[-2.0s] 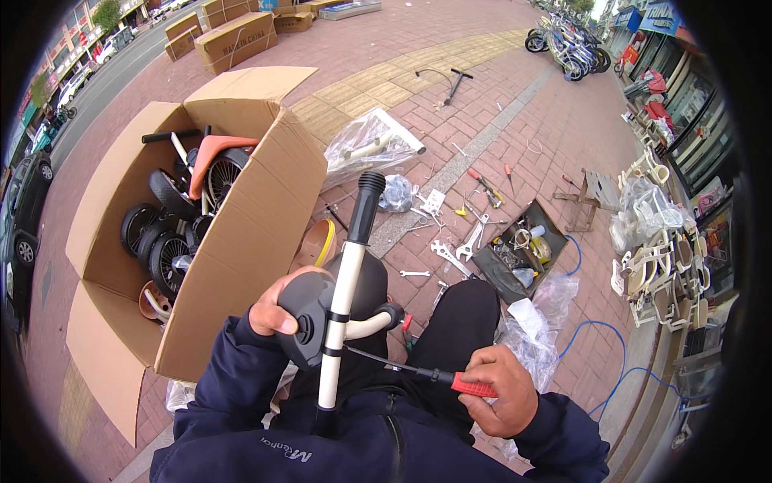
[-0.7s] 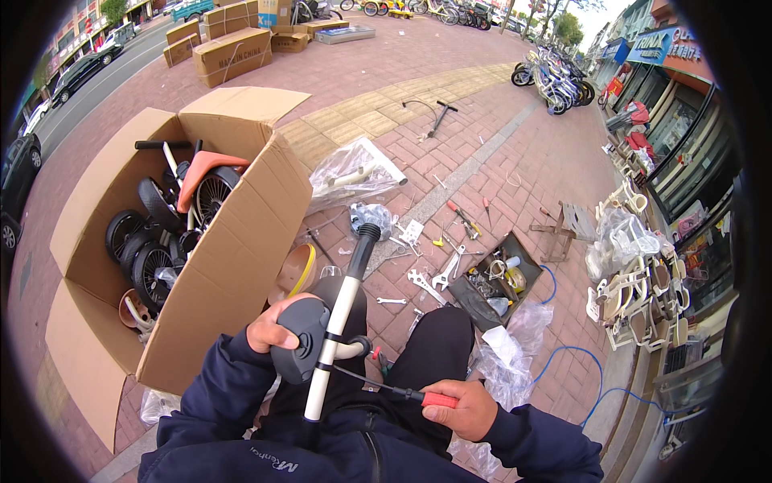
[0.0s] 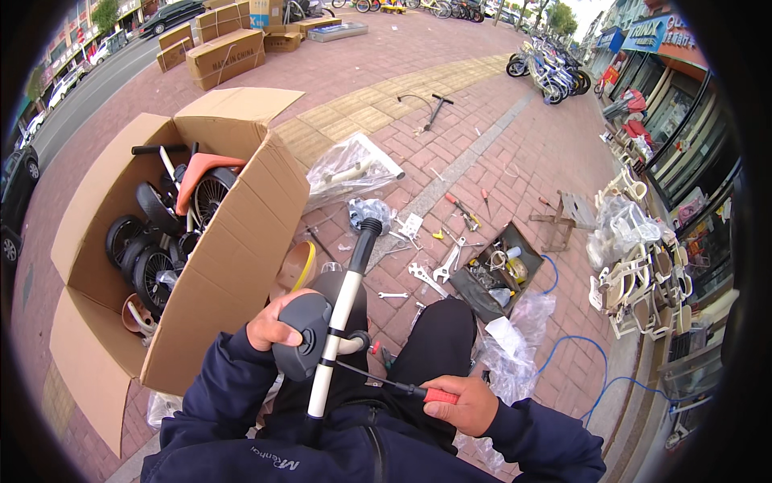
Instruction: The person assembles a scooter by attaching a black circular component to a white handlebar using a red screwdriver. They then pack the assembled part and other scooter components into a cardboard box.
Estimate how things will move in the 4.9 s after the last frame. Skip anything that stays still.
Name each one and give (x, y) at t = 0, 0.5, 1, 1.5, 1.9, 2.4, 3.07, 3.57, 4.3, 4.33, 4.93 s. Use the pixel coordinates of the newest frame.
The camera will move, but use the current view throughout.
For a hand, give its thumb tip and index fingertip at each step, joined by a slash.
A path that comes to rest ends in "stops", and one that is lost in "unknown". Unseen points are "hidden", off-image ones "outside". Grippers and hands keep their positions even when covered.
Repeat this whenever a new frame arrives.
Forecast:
white handlebar with black round headlight: (333, 333) (335, 334) (334, 333) (333, 333) (332, 332) (316, 337) (311, 335) (318, 340) (328, 341) (327, 341) (332, 313)
red-handled screwdriver: (419, 391) (418, 389) (414, 390) (415, 391) (414, 390) (420, 370) (412, 370) (423, 366) (423, 366) (424, 366) (487, 321)
left hand: (295, 340)/(329, 308) (297, 344)/(332, 310) (297, 342)/(330, 307) (295, 341)/(328, 306) (296, 340)/(327, 304) (276, 340)/(316, 304) (262, 343)/(330, 317) (276, 348)/(317, 309) (292, 348)/(327, 309) (289, 347)/(326, 308) (297, 306)/(333, 283)
right hand: (422, 415)/(424, 386) (426, 412)/(428, 380) (426, 409)/(425, 378) (421, 409)/(421, 384) (418, 407)/(414, 382) (430, 393)/(431, 365) (423, 390)/(423, 361) (433, 386)/(437, 349) (433, 390)/(433, 357) (433, 390)/(435, 355) (493, 334)/(488, 327)

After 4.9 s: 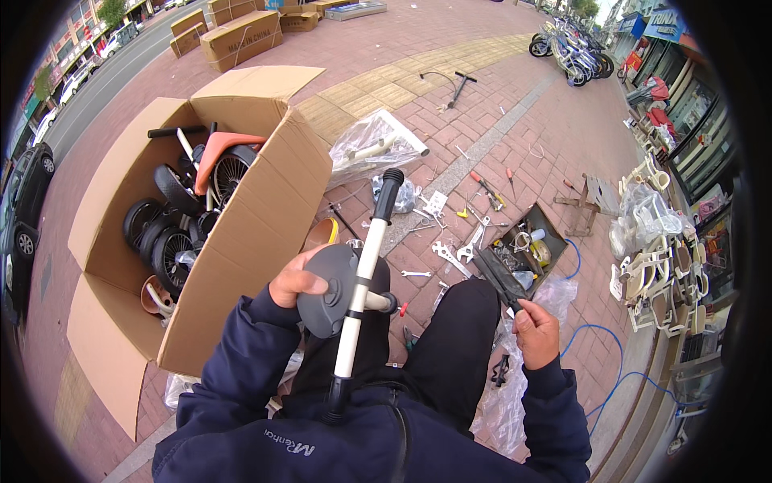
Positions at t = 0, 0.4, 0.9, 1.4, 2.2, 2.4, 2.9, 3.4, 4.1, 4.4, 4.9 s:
white handlebar with black round headlight: (356, 292) (407, 241) (447, 252) (444, 242) (445, 242) (487, 226) (561, 334) (480, 389) hidden hidden hidden
left hand: (319, 284)/(357, 260) (374, 224)/(398, 217) (436, 235)/(444, 228) (442, 229)/(440, 224) (418, 209)/(441, 224) (411, 203)/(427, 220) (406, 217)/(410, 225) (361, 209)/(365, 211) (215, 287)/(195, 285) (238, 304)/(228, 305) (198, 266)/(186, 267)
right hand: (517, 318)/(512, 310) (482, 382)/(483, 382) (475, 261)/(467, 255) (462, 245)/(447, 237) (466, 241)/(446, 233) (513, 234)/(496, 222) (560, 335)/(557, 336) (459, 397)/(482, 398) (518, 350)/(532, 350) (539, 254)/(545, 246) (479, 267)/(480, 257)

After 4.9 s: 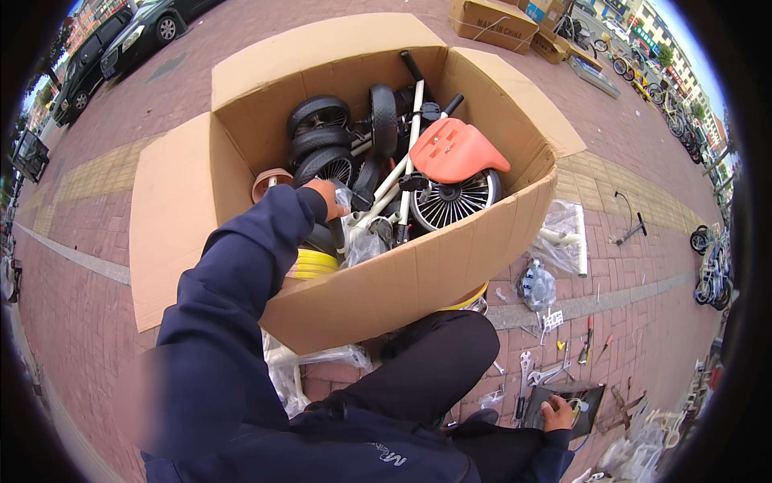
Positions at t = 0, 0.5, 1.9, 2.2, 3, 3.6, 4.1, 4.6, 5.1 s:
long white push bar with black T-grip: hidden (347, 226) (218, 213) outside (587, 435) hidden hidden hidden hidden
crumpled clear plastic bag: (362, 242) (362, 242) (362, 242) (362, 242) (362, 242) (317, 156) (275, 165) stops
chrome fender: hidden hidden hidden hidden (361, 247) (361, 247) (364, 249) (355, 183) (353, 166)
left hand: (347, 212)/(330, 198) (348, 179)/(343, 173) (12, 229)/(63, 84) unknown
right hand: (542, 406)/(547, 398) (540, 404)/(544, 398) (542, 390)/(546, 383) (557, 386)/(586, 370) (545, 443)/(547, 449) (506, 406)/(509, 410) (505, 399)/(508, 403) stops

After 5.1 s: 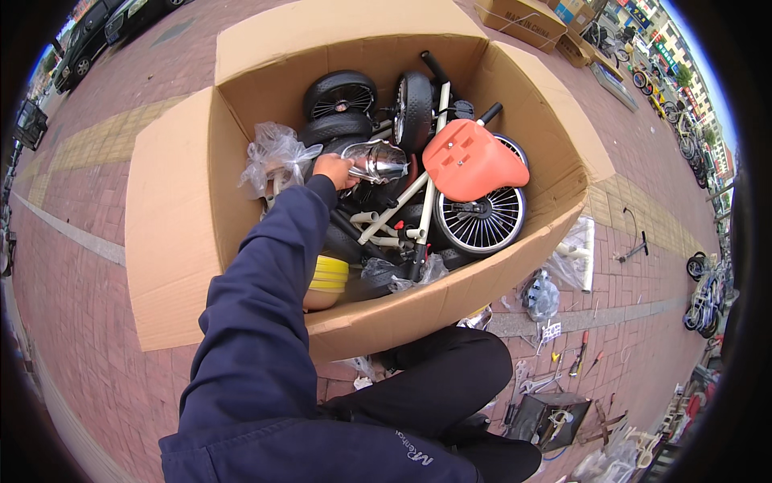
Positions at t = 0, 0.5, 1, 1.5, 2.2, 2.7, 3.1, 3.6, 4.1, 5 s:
chrome fender: (375, 162) (368, 204) stops
white U-shaped fork: hidden hidden hidden hidden (349, 177) (463, 178) (603, 426) (516, 425) (486, 435) outside
chrome part in clear plastic wrap: hidden hidden hidden hidden (366, 139) (524, 100) (646, 392) (552, 418) (506, 416) (535, 270)
left hand: (351, 157)/(352, 160) (371, 230)/(369, 222) (420, 209)/(417, 206) (370, 151)/(365, 142) (364, 131)/(350, 125) (510, 101)/(501, 75) (617, 409)/(638, 386) (565, 416)/(561, 409) (555, 387)/(544, 387) (435, 417)/(439, 389)
right hand: (497, 406)/(499, 409) (494, 408)/(495, 411) (488, 413)/(489, 416) (484, 419)/(485, 423) (458, 457)/(457, 460) (555, 441)/(556, 438) (561, 433)/(599, 392) (538, 435)/(553, 398) (517, 443)/(510, 426) (538, 381)/(550, 321)

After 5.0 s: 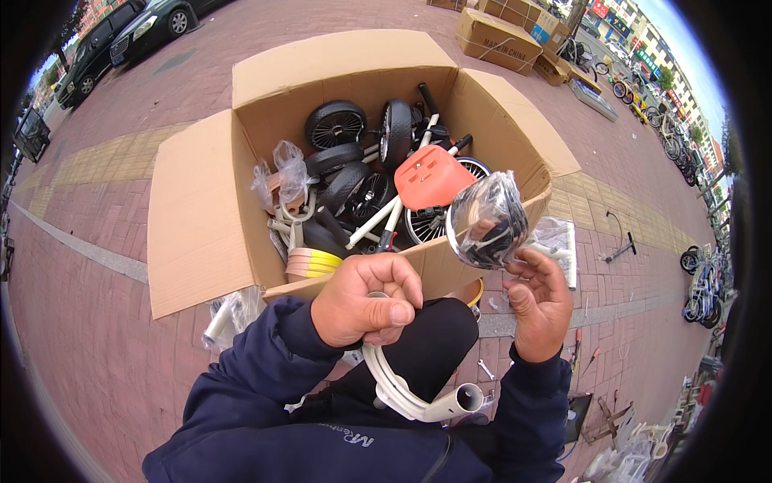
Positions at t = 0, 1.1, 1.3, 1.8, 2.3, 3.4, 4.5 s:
white U-shaped fork: (398, 392) (513, 348) (509, 351) (511, 363) (520, 359) (508, 368) (545, 378)
stack of pink baskets with yellow rims: (311, 266) hidden hidden hidden (322, 134) (316, 251) hidden
orange plastic seat: (432, 178) (432, 178) (432, 178) (432, 178) (432, 178) (432, 178) (440, 193)
left hand: (409, 304)/(413, 295) (360, 282)/(365, 272) (358, 288)/(364, 278) (332, 295)/(334, 281) (324, 128)/(324, 100) (338, 250)/(333, 216) (422, 232)/(435, 185)
right hand: (506, 310)/(511, 268) (517, 366)/(508, 353) (512, 366)/(502, 356) (515, 379)/(506, 366) (526, 373)/(516, 357) (513, 383)/(503, 367) (546, 393)/(539, 378)

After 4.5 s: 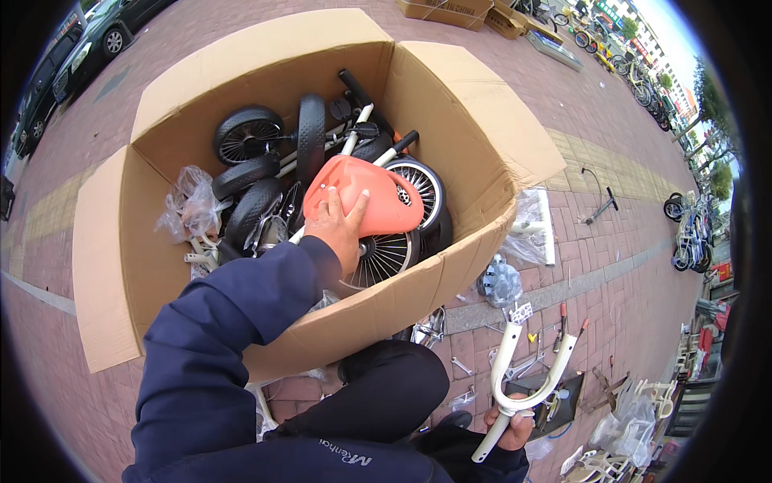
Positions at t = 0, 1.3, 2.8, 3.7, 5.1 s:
large open cardboard box: (314, 199) (314, 199) (314, 199) (309, 208) (311, 242)
white U-shaped fork: (516, 398) (577, 416) hidden hidden hidden
orange plastic seat: (364, 197) (534, 368) hidden hidden hidden
large spoked wheel with pedal: (376, 250) (376, 250) (341, 219) (263, 244) (263, 244)
small spoked wheel with black tire: (414, 193) (414, 193) (414, 193) (387, 209) (258, 159)
left hand: (348, 249)/(355, 190) (446, 271)/(456, 237) (303, 175)/(288, 171) (391, 248)/(398, 215) (370, 290)/(393, 265)
right hand: (517, 417)/(510, 396) (582, 430)/(578, 415) (491, 412)/(494, 412) (425, 229)/(425, 225) (431, 241)/(429, 233)

